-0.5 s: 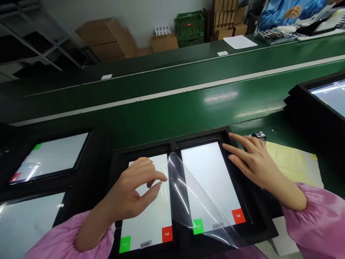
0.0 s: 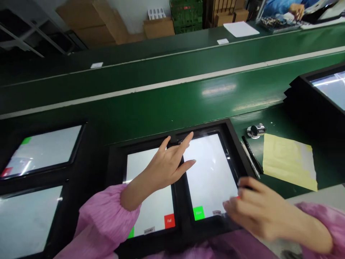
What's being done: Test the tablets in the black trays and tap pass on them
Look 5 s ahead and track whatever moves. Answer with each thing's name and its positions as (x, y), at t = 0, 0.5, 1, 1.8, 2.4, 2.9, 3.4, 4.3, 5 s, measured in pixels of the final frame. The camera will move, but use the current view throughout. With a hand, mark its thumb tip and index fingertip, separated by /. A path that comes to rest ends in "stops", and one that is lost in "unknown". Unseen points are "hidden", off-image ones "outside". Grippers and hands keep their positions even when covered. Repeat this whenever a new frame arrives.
clear protective screen film: (209, 176) (203, 130) (201, 127) (204, 125) (205, 127) hidden hidden (205, 173) (205, 173)
clear protective screen film: (150, 194) (150, 194) (150, 194) (150, 187) (151, 214) (152, 236) (120, 233) (153, 133) (151, 135)
left hand: (190, 155)/(192, 136) (155, 146)/(159, 142) (158, 145)/(160, 149) (148, 152)/(153, 155) (186, 210)/(202, 202) outside outside (68, 234)/(86, 206) outside/(100, 215)
right hand: (231, 202)/(225, 206) (214, 121)/(217, 122) (215, 119)/(218, 120) (215, 121)/(220, 124) (214, 123)/(219, 125) unknown

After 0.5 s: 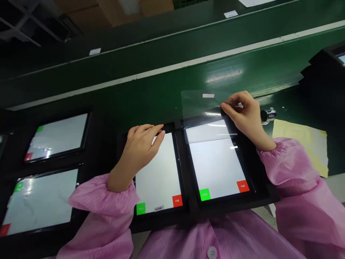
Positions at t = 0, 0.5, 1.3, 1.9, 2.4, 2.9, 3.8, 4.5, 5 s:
clear protective screen film: (208, 117) (206, 114) (209, 112) (210, 114) hidden hidden (212, 159) stops
clear protective screen film: (156, 173) (156, 173) (157, 171) (159, 195) (162, 214) (133, 210) (158, 121) (156, 123) (162, 170)
left hand: (160, 132)/(163, 129) (163, 131)/(165, 136) (154, 138)/(158, 142) (193, 192)/(208, 185) outside (65, 250)/(74, 255) (88, 208)/(101, 187) (86, 230)/(114, 195) (114, 228)/(113, 198)

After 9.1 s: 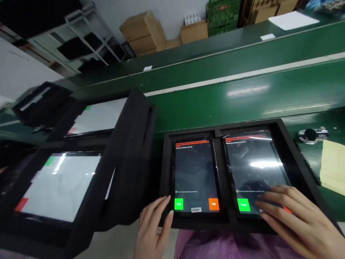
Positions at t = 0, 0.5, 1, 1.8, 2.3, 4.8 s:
left hand: (167, 213)/(171, 198) (159, 218)/(163, 196) (181, 147)/(183, 141) (177, 151)/(183, 147) (172, 145)/(172, 141) unknown
right hand: (266, 214)/(252, 209) (261, 219)/(245, 213) (232, 146)/(230, 138) (234, 145)/(231, 142) (257, 127)/(258, 129) unknown

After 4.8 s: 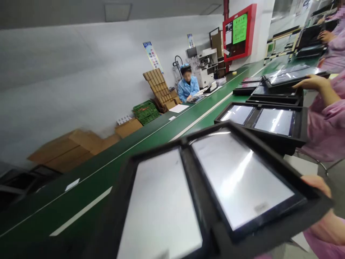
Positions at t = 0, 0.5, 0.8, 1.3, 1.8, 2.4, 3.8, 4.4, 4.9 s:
black foam tray with two tablets: hidden (261, 110) (224, 124) (224, 124) (224, 124) (224, 124) (224, 124) (224, 124) hidden
clear protective screen film: hidden (278, 108) (271, 115) hidden hidden hidden hidden hidden hidden
clear protective screen film: hidden (209, 218) (209, 218) (209, 218) (209, 218) (209, 221) outside (204, 221) (187, 192)

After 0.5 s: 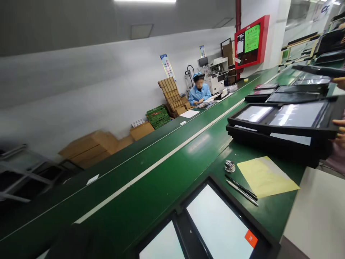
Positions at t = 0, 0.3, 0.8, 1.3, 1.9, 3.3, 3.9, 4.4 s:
black foam tray with two tablets: (278, 117) (236, 130) (236, 130) (236, 130) (236, 130) (236, 130) (236, 130) hidden
clear protective screen film: (298, 115) (290, 122) hidden hidden hidden hidden hidden hidden
clear protective screen film: (222, 224) (222, 224) (222, 224) (222, 224) (222, 230) outside (218, 230) (199, 197)
right hand: (332, 112)/(310, 121) (285, 153)/(283, 150) (203, 185)/(205, 187) (207, 183)/(211, 186) (215, 207)/(216, 212) (253, 231)/(252, 251) (240, 240)/(249, 255) (205, 183)/(206, 183)

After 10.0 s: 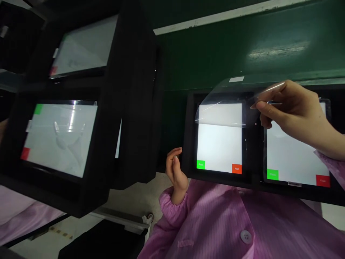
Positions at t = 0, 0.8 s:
clear protective screen film: (226, 102) (219, 137)
left hand: (173, 157)/(181, 153) (196, 184)/(199, 170)
right hand: (253, 104)/(262, 103) (297, 196)/(268, 179)

